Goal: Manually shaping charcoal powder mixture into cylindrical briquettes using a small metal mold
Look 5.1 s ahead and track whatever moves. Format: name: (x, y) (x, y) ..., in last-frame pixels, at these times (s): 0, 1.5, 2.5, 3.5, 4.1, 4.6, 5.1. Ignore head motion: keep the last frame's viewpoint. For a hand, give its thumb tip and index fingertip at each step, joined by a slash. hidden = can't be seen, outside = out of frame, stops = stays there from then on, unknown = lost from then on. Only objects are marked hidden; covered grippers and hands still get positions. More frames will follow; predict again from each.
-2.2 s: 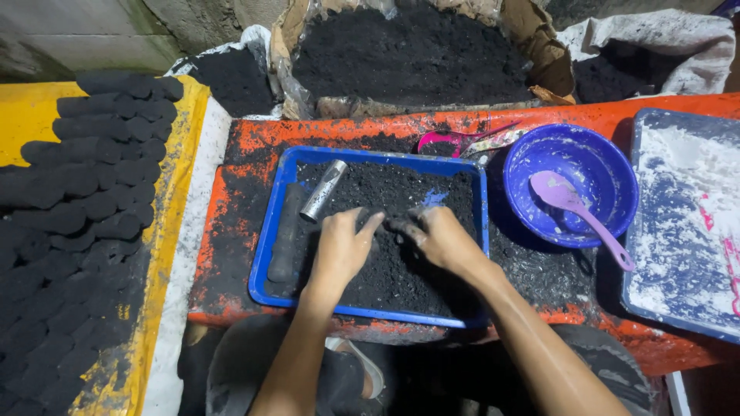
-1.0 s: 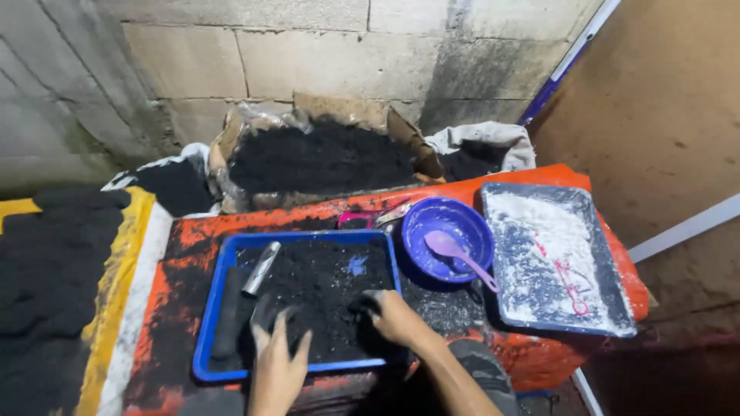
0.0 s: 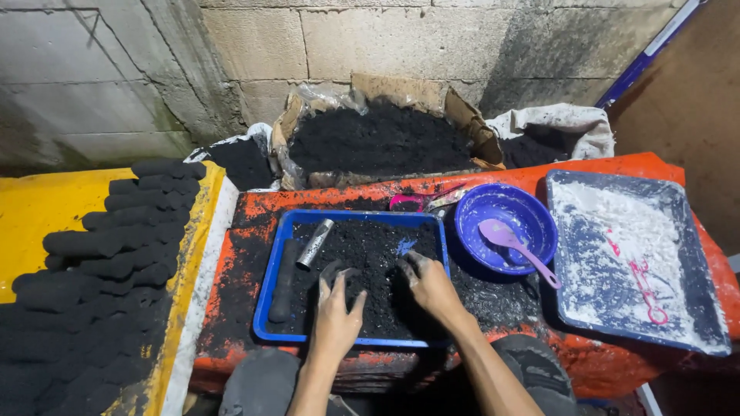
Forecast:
left hand: (364, 294)/(342, 272) (363, 306)/(348, 271) (353, 297)/(346, 269) (362, 295)/(356, 266) (362, 276)/(355, 292) (365, 275)/(343, 261) (377, 291)/(373, 263)
right hand: (402, 266)/(405, 253) (398, 304)/(398, 276) (399, 297)/(397, 268) (390, 290)/(387, 250) (387, 281)/(388, 261) (389, 257)/(394, 255) (383, 263)/(391, 250)

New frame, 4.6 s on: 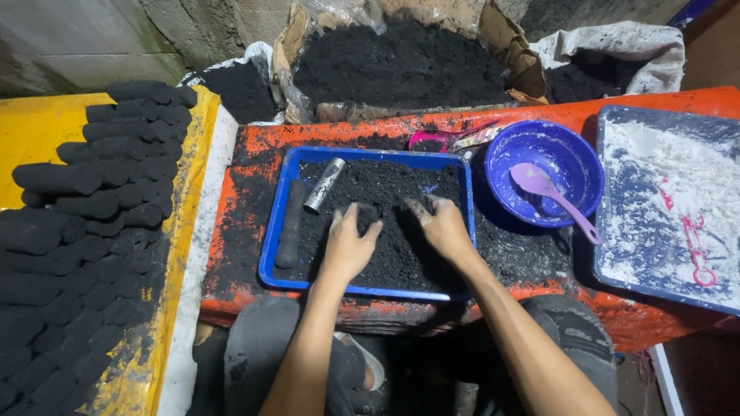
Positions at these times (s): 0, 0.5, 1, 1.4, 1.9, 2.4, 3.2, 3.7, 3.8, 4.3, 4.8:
black charcoal powder mixture: (388, 225) (394, 224) (388, 223) (390, 222) (392, 223) (394, 221) (390, 222) (374, 218) (372, 217) (385, 217) (381, 214)
left hand: (382, 224)/(357, 206) (394, 241)/(391, 209) (379, 213)/(369, 229) (386, 226)/(374, 192) (378, 229)/(374, 205) (390, 212)/(362, 195) (372, 209)/(368, 214) (363, 195)/(343, 192) (361, 194)/(338, 188) (372, 201)/(352, 181) (395, 195)/(376, 189)
right hand: (409, 203)/(414, 201) (402, 210)/(410, 195) (405, 205)/(404, 199) (401, 241)/(407, 181) (405, 230)/(401, 199) (410, 211)/(417, 187) (416, 210)/(414, 200) (370, 247)/(379, 172) (372, 234)/(371, 178) (404, 200)/(411, 168) (388, 243)/(377, 177)

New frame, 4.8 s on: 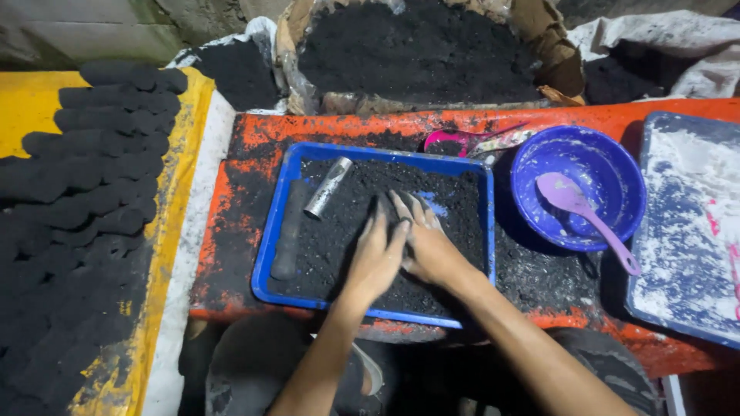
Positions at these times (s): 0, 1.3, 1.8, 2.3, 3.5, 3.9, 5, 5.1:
black charcoal powder mixture: (391, 233) (397, 237) (395, 236) (382, 233) (398, 231) (390, 216) (389, 231) (391, 232)
left hand: (409, 218)/(386, 204) (381, 207)/(376, 226) (373, 199)/(354, 200) (363, 195)/(340, 184) (389, 215)/(356, 196) (417, 210)/(387, 188) (392, 219)/(415, 245) (395, 201)/(410, 214)
right hand: (397, 263)/(388, 188) (434, 221)/(420, 187) (408, 290)/(418, 196) (394, 222)/(392, 187) (450, 269)/(429, 190) (397, 234)/(397, 180) (441, 249)/(405, 259) (438, 245)/(409, 255)

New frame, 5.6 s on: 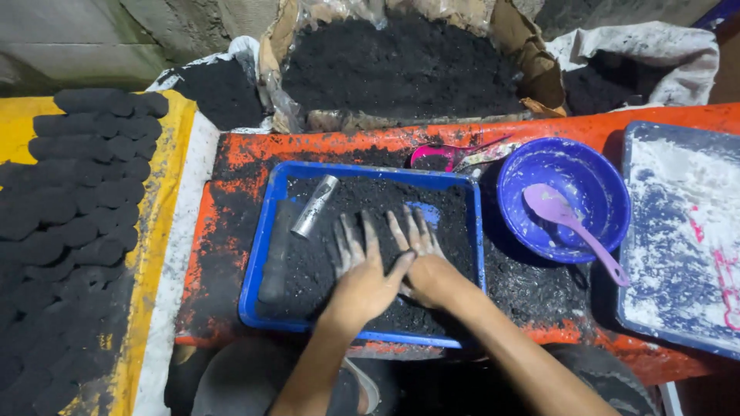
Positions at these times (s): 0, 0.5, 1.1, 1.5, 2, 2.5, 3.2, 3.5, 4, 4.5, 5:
black charcoal powder mixture: (382, 252) (384, 239) (383, 256) (378, 252) (379, 244) (380, 249) (365, 245) (365, 248) (372, 256) (379, 264) (379, 264)
left hand: (410, 253)/(362, 215) (373, 226)/(359, 204) (361, 216)/(354, 250) (417, 226)/(376, 215) (354, 208)/(342, 210) (346, 210)/(328, 225) (344, 208)/(318, 199) (346, 205)/(321, 191) (345, 209)/(314, 195) (402, 251)/(379, 232) (335, 221)/(310, 211)
right hand: (411, 294)/(394, 214) (396, 236)/(389, 212) (427, 237)/(419, 226) (366, 288)/(372, 218) (371, 225)/(370, 206) (402, 220)/(395, 199) (368, 249)/(361, 208) (361, 243)/(358, 204) (397, 232)/(389, 208) (490, 265)/(483, 245) (511, 273)/(509, 259)

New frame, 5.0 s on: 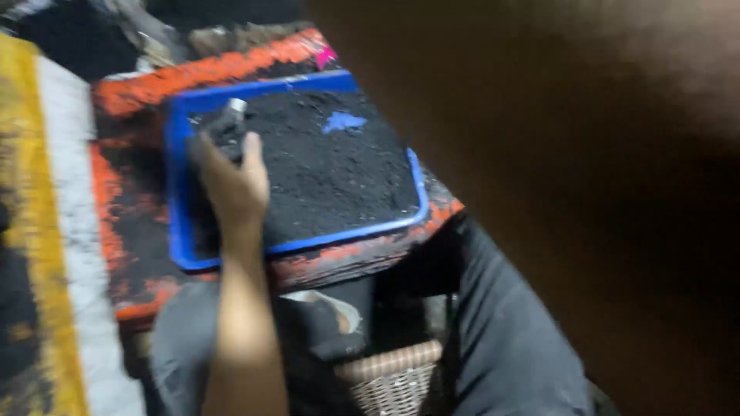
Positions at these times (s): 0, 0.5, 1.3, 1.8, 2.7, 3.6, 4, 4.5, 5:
left hand: (250, 132)/(218, 126) (263, 130)/(216, 119) (304, 196)/(290, 155) (283, 163)/(264, 139) (275, 127)/(265, 141) (265, 127)/(249, 124) (230, 112)/(231, 131) (255, 123)/(234, 131) (282, 148)/(272, 134)
right hand: (436, 141)/(433, 132) (368, 94)/(369, 86) (345, 196)/(326, 153) (343, 148)/(343, 145) (348, 142)/(348, 141) (353, 149)/(344, 126) (313, 175)/(295, 152) (305, 200)/(283, 177) (328, 113)/(324, 102)

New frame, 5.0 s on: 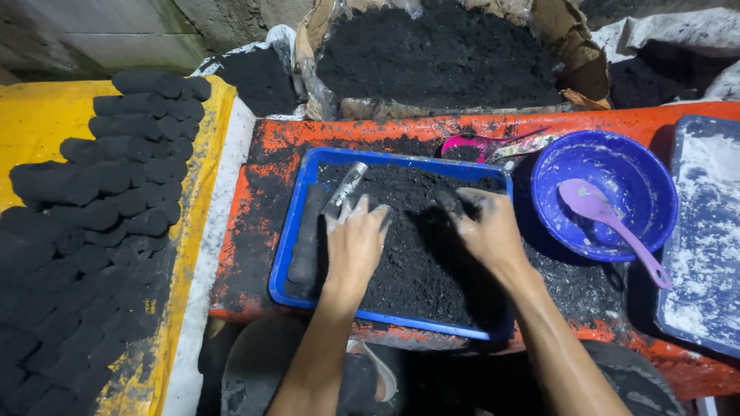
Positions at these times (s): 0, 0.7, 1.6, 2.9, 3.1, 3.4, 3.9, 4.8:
left hand: (392, 224)/(387, 208) (383, 223)/(376, 200) (370, 211)/(358, 202) (339, 202)/(328, 189) (337, 198)/(329, 194) (321, 244)/(314, 224) (332, 245)/(331, 240) (382, 275)/(373, 243)
right hand: (447, 210)/(445, 196) (451, 231)/(439, 201) (444, 222)/(434, 198) (357, 253)/(344, 236) (358, 243)/(347, 234) (384, 218)/(380, 198) (376, 258)/(358, 240) (430, 238)/(419, 212)

